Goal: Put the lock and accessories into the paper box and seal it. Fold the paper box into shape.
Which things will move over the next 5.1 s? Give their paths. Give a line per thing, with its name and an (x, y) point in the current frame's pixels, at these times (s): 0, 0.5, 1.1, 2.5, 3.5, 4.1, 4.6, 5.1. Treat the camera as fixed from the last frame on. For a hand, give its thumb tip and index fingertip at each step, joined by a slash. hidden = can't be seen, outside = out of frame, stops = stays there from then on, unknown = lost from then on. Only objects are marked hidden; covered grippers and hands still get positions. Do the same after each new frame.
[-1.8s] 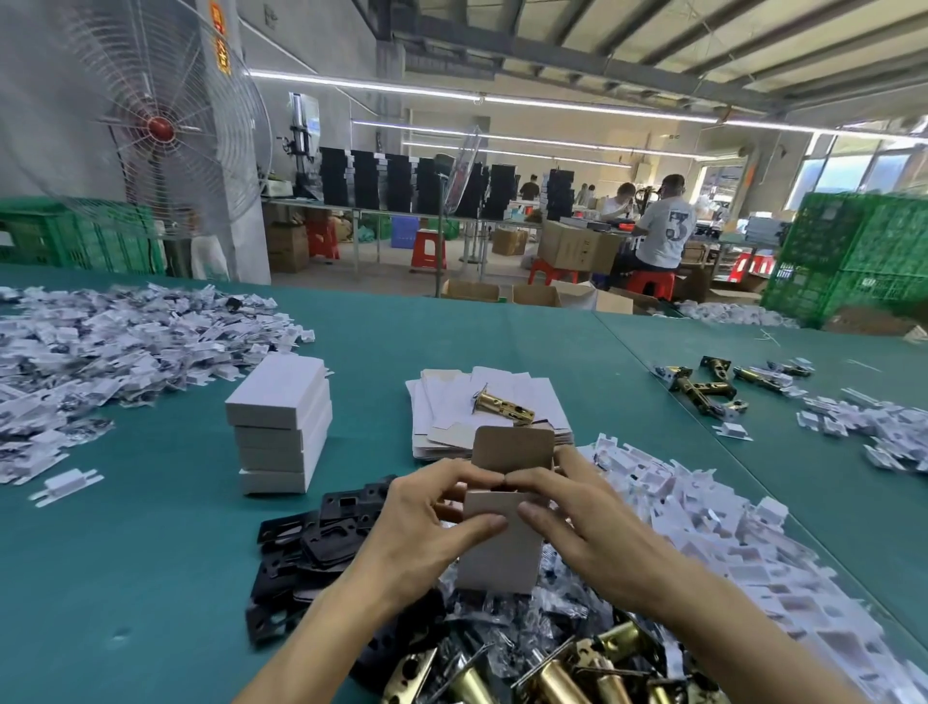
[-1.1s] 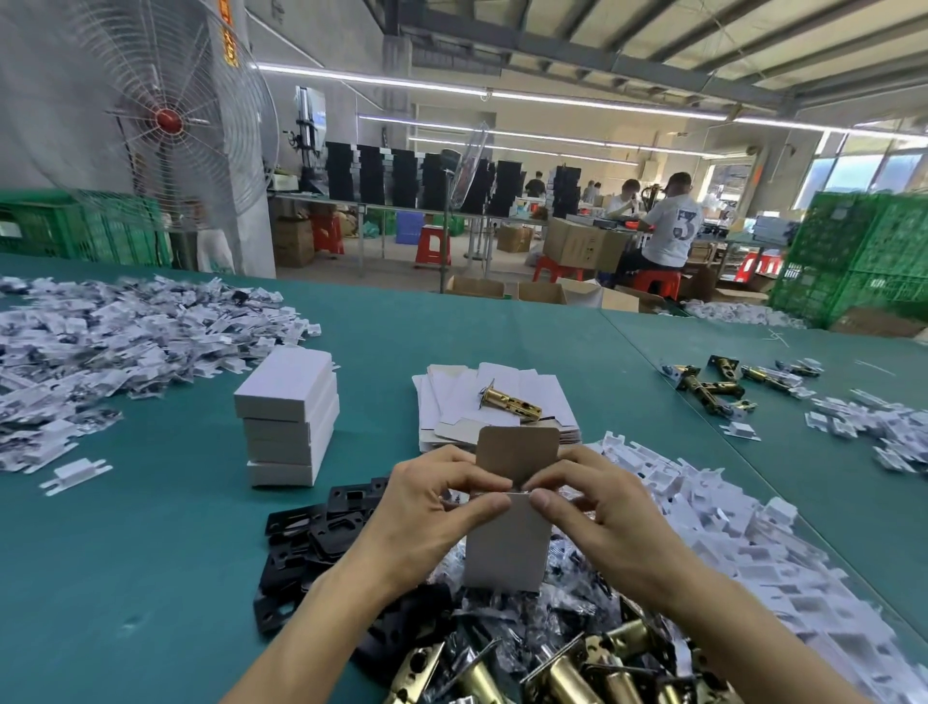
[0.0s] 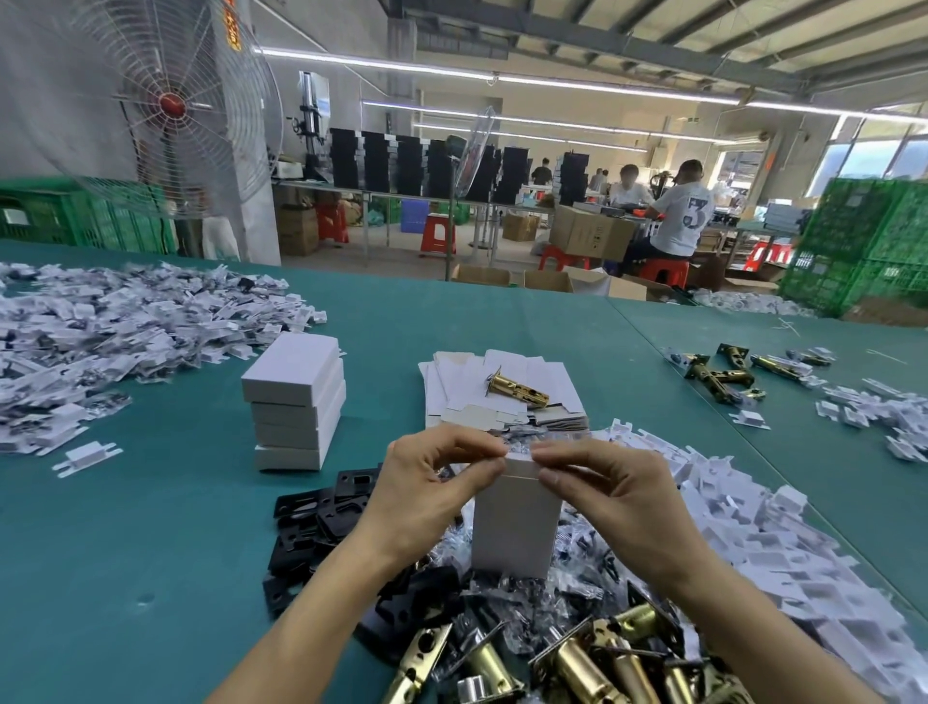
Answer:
white paper box: (515, 520) (514, 527) (517, 408) (290, 343) stops
white paper box: hidden hidden hidden (492, 381) (480, 378) (449, 359) (484, 326) (481, 407)
brass door latch: (518, 390) (518, 390) (518, 390) (518, 390) (515, 382) (525, 353) (500, 386) hidden
left hand: (500, 465)/(504, 450) (509, 494)/(511, 473) (481, 423)/(464, 387) (329, 366)/(235, 354) (465, 400)/(463, 404) (414, 381)/(419, 393) (401, 345)/(404, 363) (388, 412)/(389, 424)
right hand: (544, 481)/(531, 454) (541, 496)/(522, 471) (564, 408)/(566, 383) (495, 446)/(486, 443) (521, 388)/(517, 384) (533, 362)/(530, 356) (508, 392)/(514, 383) (546, 382)/(531, 374)

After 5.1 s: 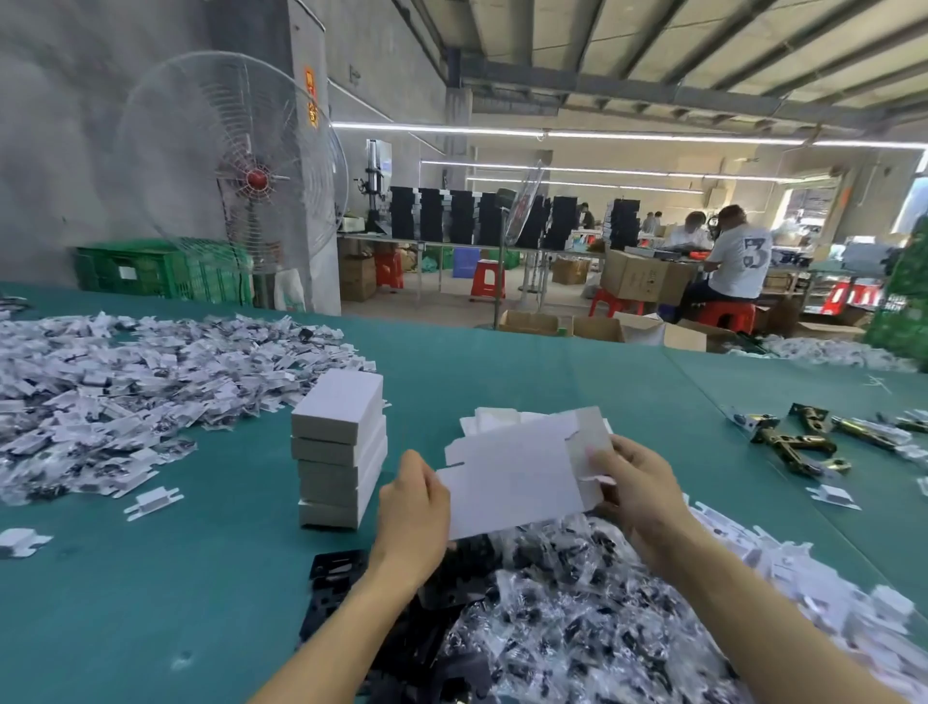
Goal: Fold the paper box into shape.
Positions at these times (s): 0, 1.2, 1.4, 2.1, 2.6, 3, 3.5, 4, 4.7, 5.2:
white paper box: (519, 475) (489, 488) (498, 495) (512, 527) (516, 538) (505, 542) (495, 580) (494, 602) (498, 591) (486, 580)
left hand: (425, 475)/(426, 487) (533, 535)/(481, 479) (530, 544)/(485, 488) (542, 580)/(517, 459) (551, 586)/(538, 463) (548, 572)/(521, 461) (552, 584)/(525, 474) (567, 582)/(519, 490) (552, 525)/(533, 458) (521, 492)/(522, 482)
right hand: (588, 451)/(572, 441) (507, 518)/(528, 485) (509, 526)/(492, 496) (543, 510)/(538, 504) (533, 528)/(530, 509) (527, 525)/(516, 496) (545, 539)/(519, 503) (532, 532)/(513, 513) (562, 525)/(545, 487) (544, 516)/(527, 489)

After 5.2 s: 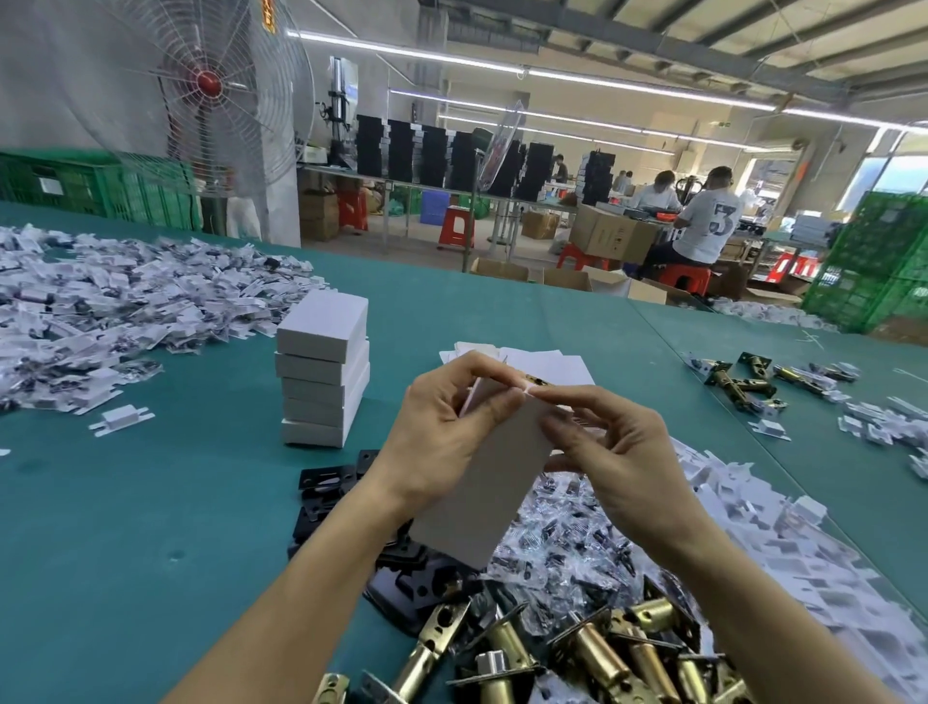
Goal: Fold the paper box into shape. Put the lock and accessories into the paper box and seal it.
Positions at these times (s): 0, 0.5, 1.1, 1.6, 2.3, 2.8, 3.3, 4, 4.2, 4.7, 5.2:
white paper box: (486, 476) (471, 400) (438, 361) (508, 392) (523, 425) (529, 450) (512, 447) (519, 496) (522, 469) (514, 424) (494, 378)
brass door latch: (603, 658) (603, 658) (603, 658) (603, 658) (603, 658) (593, 655) (573, 569) (567, 426) (550, 396) hidden hidden
left hand: (524, 396)/(524, 388) (448, 323)/(527, 379) (494, 389)/(433, 328) (548, 462)/(511, 396) (557, 489)/(502, 425) (549, 525)/(504, 435) (538, 518)/(498, 435) (524, 531)/(540, 493) (535, 513)/(541, 470) (530, 463)/(529, 421) (539, 465)/(531, 416)
right hand: (542, 420)/(529, 394) (498, 446)/(491, 395) (600, 513)/(606, 523) (614, 603)/(626, 610) (668, 642)/(598, 615) outside/(564, 640) (610, 550)/(583, 541) (565, 409)/(554, 383) (545, 372)/(557, 369) (586, 380)/(577, 352) (719, 476)/(691, 455)

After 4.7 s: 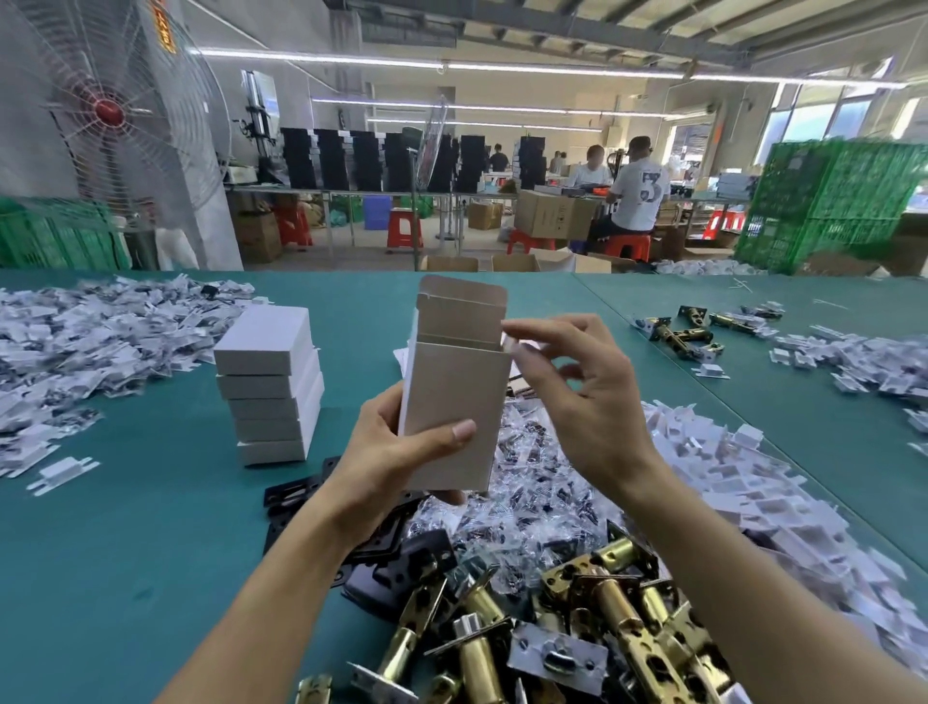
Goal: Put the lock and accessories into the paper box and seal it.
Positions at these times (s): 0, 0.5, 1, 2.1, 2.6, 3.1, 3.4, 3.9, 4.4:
white paper box: (454, 399) (430, 360) (432, 371) (454, 392) (449, 385) (376, 342) (369, 349) (373, 348) (410, 355)
white plastic insert: hidden hidden (627, 405) (566, 310) (470, 362) hidden hidden hidden hidden
black strike plate: hidden hidden hidden (425, 553) (425, 553) (425, 553) (408, 564) (448, 487) (497, 478)
left hand: (472, 433)/(468, 394) (483, 434)/(471, 390) (481, 441)/(466, 402) (483, 454)/(470, 428) (476, 433)/(459, 423) (411, 384)/(391, 380) (393, 384)/(369, 388) (400, 385)/(374, 383) (436, 408)/(418, 381)
right hand: (515, 347)/(501, 322) (665, 420)/(639, 406) (635, 419)/(646, 407) (589, 297)/(597, 261) (487, 352)/(478, 349) (444, 427)/(435, 432) (401, 587)/(415, 516) (446, 491)/(424, 453) (491, 465)/(501, 467)

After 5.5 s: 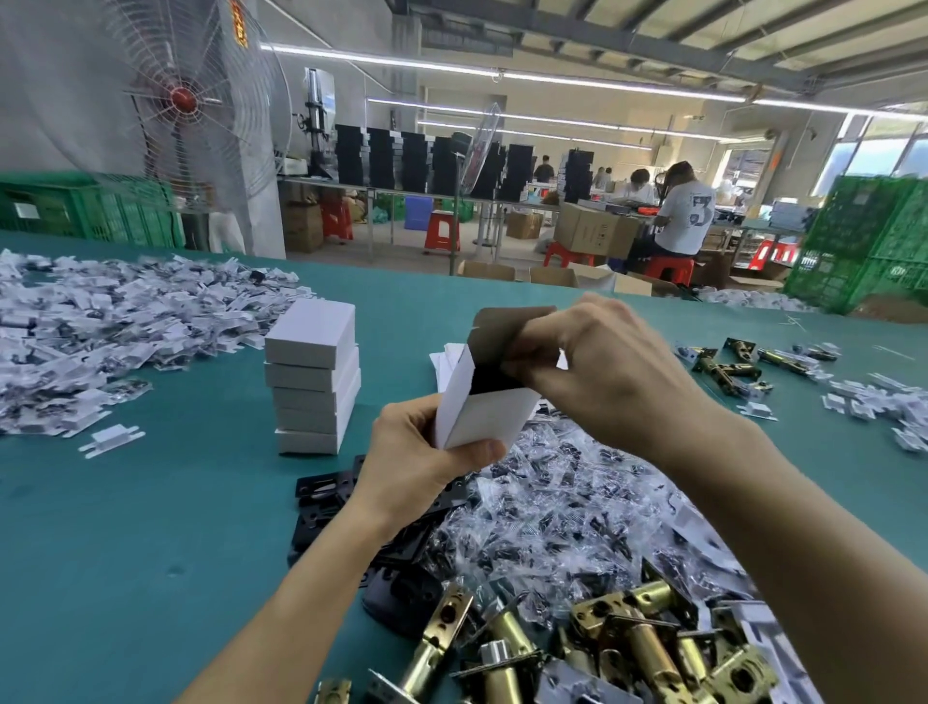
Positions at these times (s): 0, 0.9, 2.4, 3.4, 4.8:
white paper box: (487, 392) (497, 405) (503, 418) (504, 430) (522, 503)
left hand: (510, 447)/(496, 406) (520, 452)/(504, 411) (520, 470)/(516, 432) (527, 468)/(518, 432) (533, 473)/(539, 451)
right hand: (508, 363)/(489, 360) (528, 369)/(495, 373) (566, 351)/(557, 347) (500, 440)/(496, 407) (549, 497)/(548, 420)

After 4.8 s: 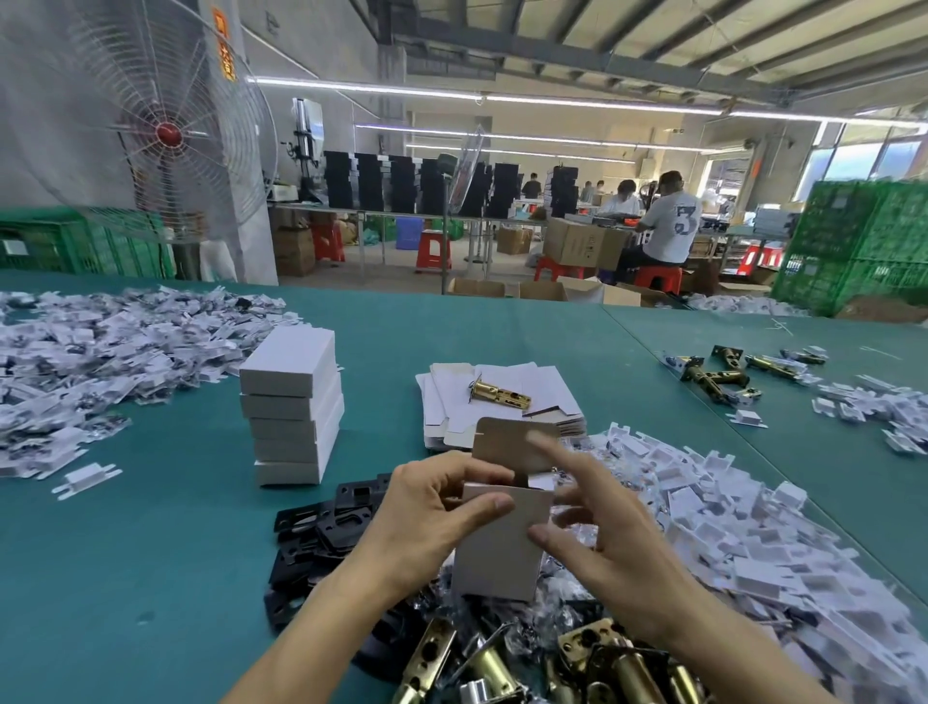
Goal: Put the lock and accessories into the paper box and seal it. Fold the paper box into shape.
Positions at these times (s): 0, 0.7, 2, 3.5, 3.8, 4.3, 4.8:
white paper box: (502, 530) (503, 534) (510, 413) (296, 333) (289, 334) stops
brass door latch: (500, 395) (500, 395) (500, 395) (500, 395) (500, 395) (500, 395) (487, 381)
left hand: (512, 498)/(518, 474) (516, 490)/(474, 457) (474, 431)/(454, 407) (320, 336)/(243, 332) (323, 346)/(238, 337) (327, 356)/(224, 323) (433, 402)/(425, 410)
right hand: (531, 522)/(525, 443) (530, 482)/(530, 470) (564, 408)/(568, 392) (509, 475)/(495, 466) (503, 474)/(493, 472) (451, 445)/(458, 426) (496, 394)/(476, 391)

